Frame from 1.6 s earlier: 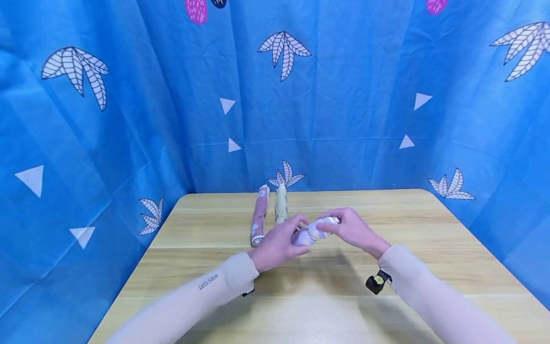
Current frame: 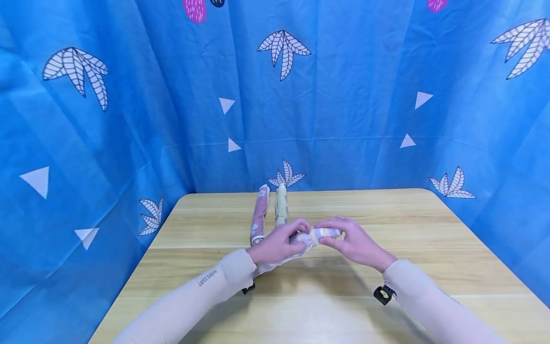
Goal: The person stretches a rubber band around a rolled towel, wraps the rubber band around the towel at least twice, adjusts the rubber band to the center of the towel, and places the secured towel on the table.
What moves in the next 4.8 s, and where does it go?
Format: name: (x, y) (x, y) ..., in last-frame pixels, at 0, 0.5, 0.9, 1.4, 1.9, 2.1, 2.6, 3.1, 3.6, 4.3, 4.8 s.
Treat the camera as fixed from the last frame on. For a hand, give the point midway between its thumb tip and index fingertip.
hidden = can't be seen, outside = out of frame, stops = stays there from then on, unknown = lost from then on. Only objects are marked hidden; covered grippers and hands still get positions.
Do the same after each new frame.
lavender striped rolled towel: (302, 243) (311, 246) (312, 246) (308, 244) (309, 243) (312, 240) (313, 246) (310, 244) (306, 244) (314, 240) (311, 238)
left hand: (307, 242) (308, 251) (303, 254) (304, 244) (309, 244) (308, 246) (305, 256) (303, 251) (305, 245) (306, 249) (302, 246)
right hand: (314, 236) (316, 239) (317, 236) (316, 243) (319, 236) (320, 237) (318, 241) (322, 235) (320, 240) (322, 235) (326, 231)

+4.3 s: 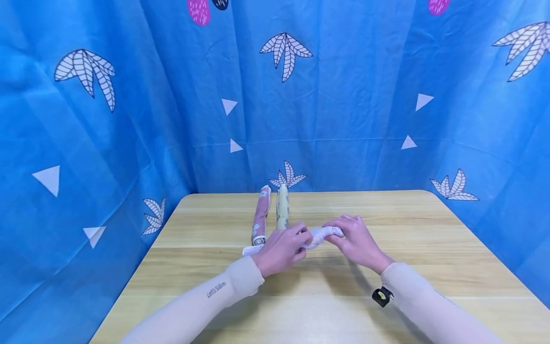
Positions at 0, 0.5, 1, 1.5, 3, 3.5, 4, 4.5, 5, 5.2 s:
left hand: (305, 248) (302, 245) (300, 242) (308, 243) (301, 240) (304, 245) (294, 243) (296, 244) (306, 245) (304, 246)
right hand: (321, 234) (325, 230) (323, 237) (322, 233) (325, 235) (324, 233) (328, 224) (329, 233) stops

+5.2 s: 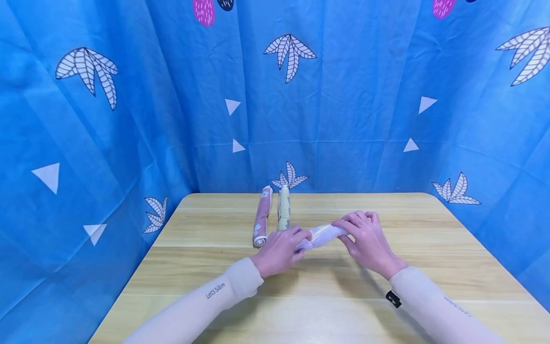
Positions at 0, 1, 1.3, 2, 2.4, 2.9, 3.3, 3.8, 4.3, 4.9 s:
thin rubber band: (310, 243) (305, 248) (308, 248) hidden hidden (303, 248) (305, 242) (302, 246) (299, 251) (306, 252)
left hand: (306, 247) (297, 248) (302, 247) (299, 254) (296, 255) (296, 249) (303, 249) (299, 250) (295, 254) (301, 253)

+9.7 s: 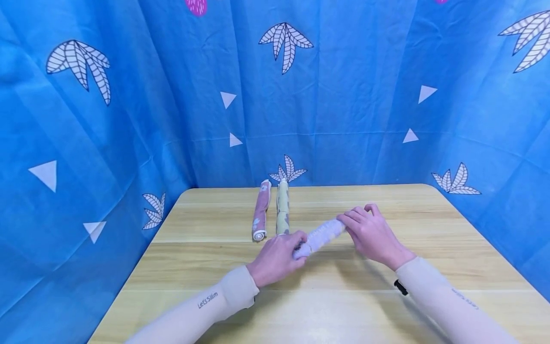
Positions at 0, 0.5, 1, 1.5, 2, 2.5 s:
lavender striped rolled towel: (323, 236) (324, 239) (321, 236) (326, 238) (323, 231) (308, 218)
thin rubber band: (308, 247) (307, 248) (305, 249) (312, 255) (318, 248) (308, 228)
left hand: (304, 253) (296, 261) (299, 249) (305, 256) (315, 244) (304, 227)
right hand: (340, 224) (338, 226) (336, 229) (337, 221) (327, 212) (333, 213)

